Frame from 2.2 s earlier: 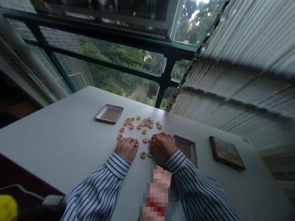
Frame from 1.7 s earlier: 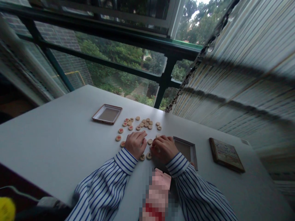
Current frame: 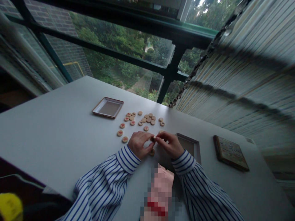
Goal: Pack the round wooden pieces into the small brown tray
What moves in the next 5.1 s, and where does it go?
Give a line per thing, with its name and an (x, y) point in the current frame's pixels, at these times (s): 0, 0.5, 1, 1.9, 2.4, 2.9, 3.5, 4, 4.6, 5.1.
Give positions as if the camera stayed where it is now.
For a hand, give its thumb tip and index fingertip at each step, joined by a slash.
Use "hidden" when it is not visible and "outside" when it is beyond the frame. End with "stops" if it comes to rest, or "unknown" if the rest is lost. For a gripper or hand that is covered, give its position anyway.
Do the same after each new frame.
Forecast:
round wooden piece with black character: (154, 138) (142, 131) (141, 134) hidden hidden hidden hidden (149, 136) stops
round wooden piece with red character: (153, 138) (153, 138) (153, 138) (152, 138) (154, 134) (154, 135) (155, 136) (154, 135) (176, 137) (184, 142)
left hand: (153, 141)/(154, 137) (142, 134)/(142, 129) (142, 134)/(141, 133) (146, 136)/(147, 129) (152, 140)/(153, 132) (154, 140)/(154, 134) (154, 140)/(153, 135) (155, 139)/(153, 133) (175, 141)/(175, 134) (181, 146)/(182, 140)
right hand: (156, 138)/(155, 140) (158, 137)/(156, 136) (154, 139)/(154, 137) (154, 139)/(154, 139) (157, 136)/(156, 135) (157, 136)/(156, 135) (160, 133)/(158, 134) (175, 131)/(171, 131) (190, 139)/(185, 138) (189, 144)/(185, 142)

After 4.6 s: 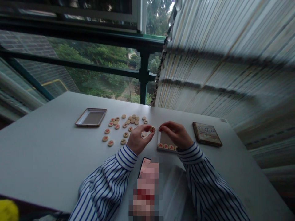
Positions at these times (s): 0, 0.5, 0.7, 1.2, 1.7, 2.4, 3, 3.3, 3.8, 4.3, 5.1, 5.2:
round wooden piece with red character: (152, 130) (161, 132) (161, 134) (159, 134) (159, 134) (158, 132) (159, 134) (159, 134) (158, 134) (161, 135) (160, 139) (160, 139)
left hand: (152, 133)/(152, 127) (160, 137)/(160, 131) (160, 138)/(160, 132) (159, 137)/(159, 134) (158, 136)/(159, 134) (157, 134)/(156, 130) (157, 134)/(157, 133) (157, 134)/(157, 133) (157, 135)/(157, 132) (155, 135)/(156, 133) (157, 140)/(160, 137) (157, 140)/(161, 137)
right hand: (162, 128)/(160, 129) (165, 133)/(163, 133) (163, 134)/(161, 134) (161, 135)/(160, 134) (162, 135)/(159, 135) (161, 135)/(158, 132) (160, 135)/(158, 134) (161, 135)/(157, 133) (159, 138)/(158, 134) (161, 138)/(160, 135) (161, 140)/(161, 139) (161, 140)/(161, 139)

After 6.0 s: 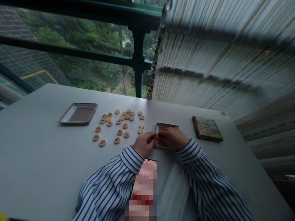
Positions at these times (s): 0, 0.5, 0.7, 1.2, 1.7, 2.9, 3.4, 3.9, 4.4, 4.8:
left hand: (153, 140)/(158, 134) (154, 140)/(158, 134) (154, 140)/(158, 134) (154, 140)/(159, 134) (154, 137)/(156, 132) (118, 123)/(118, 119) (108, 124)/(109, 121) (110, 134)/(111, 129) (117, 139)/(118, 133) (119, 141)/(120, 134)
right hand: (159, 138)/(158, 138) (160, 138)/(159, 138) (160, 138)/(158, 138) (159, 138)/(159, 138) (163, 135)/(161, 132) (173, 124)/(169, 121) (167, 128)/(163, 125) (155, 131)/(151, 128) (134, 138)/(131, 134) (129, 139)/(126, 137)

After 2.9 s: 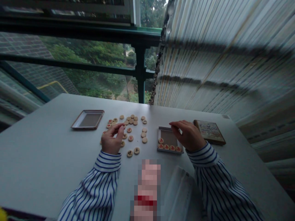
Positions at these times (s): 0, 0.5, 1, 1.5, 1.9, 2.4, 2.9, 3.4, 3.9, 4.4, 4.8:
left hand: (123, 128)/(123, 124) (114, 129)/(114, 125) (116, 138)/(116, 133) (122, 143)/(123, 137) (123, 145)/(125, 138) (123, 146)/(125, 138) (123, 145)/(124, 139) (124, 146)/(125, 139) (125, 145)/(126, 141) (133, 153)/(134, 150) (134, 156)/(136, 153)
right hand: (173, 128)/(169, 125) (168, 131)/(164, 128) (157, 134)/(153, 132) (137, 141)/(135, 137) (132, 143)/(130, 141) (132, 145)/(130, 144) (133, 145)/(131, 144) (135, 144)/(131, 141) (143, 133)/(140, 128) (145, 129)/(142, 124) (147, 128)/(144, 123)

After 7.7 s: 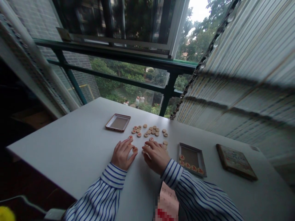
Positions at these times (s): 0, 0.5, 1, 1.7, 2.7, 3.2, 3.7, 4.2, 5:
round wooden piece with red character: (135, 149) (144, 151) (155, 152) (170, 154) (186, 149) (191, 145) (193, 148) (196, 148) (197, 149)
left hand: (134, 152)/(134, 148) (143, 153)/(143, 149) (155, 155)/(155, 150) (169, 156)/(168, 151) (184, 152)/(184, 147) (190, 149)/(190, 144) (192, 152)/(192, 148) (194, 152)/(194, 147) (196, 154)/(195, 149)
right hand: (146, 154)/(142, 148) (156, 152)/(152, 145) (168, 152)/(164, 144) (183, 152)/(179, 143) (199, 149)/(193, 142) (203, 148)/(199, 141) (203, 149)/(197, 145) (198, 150)/(194, 149) (198, 151)/(194, 150)

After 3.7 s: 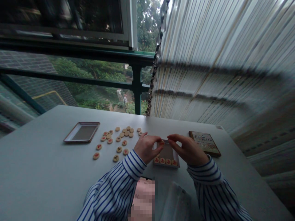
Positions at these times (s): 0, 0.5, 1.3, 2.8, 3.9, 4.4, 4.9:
right hand: (171, 142)/(167, 138) (167, 144)/(164, 143) (167, 145)/(164, 145) (167, 146)/(163, 143) (167, 146)/(163, 144) (166, 147)/(163, 144) (164, 148)/(163, 145)

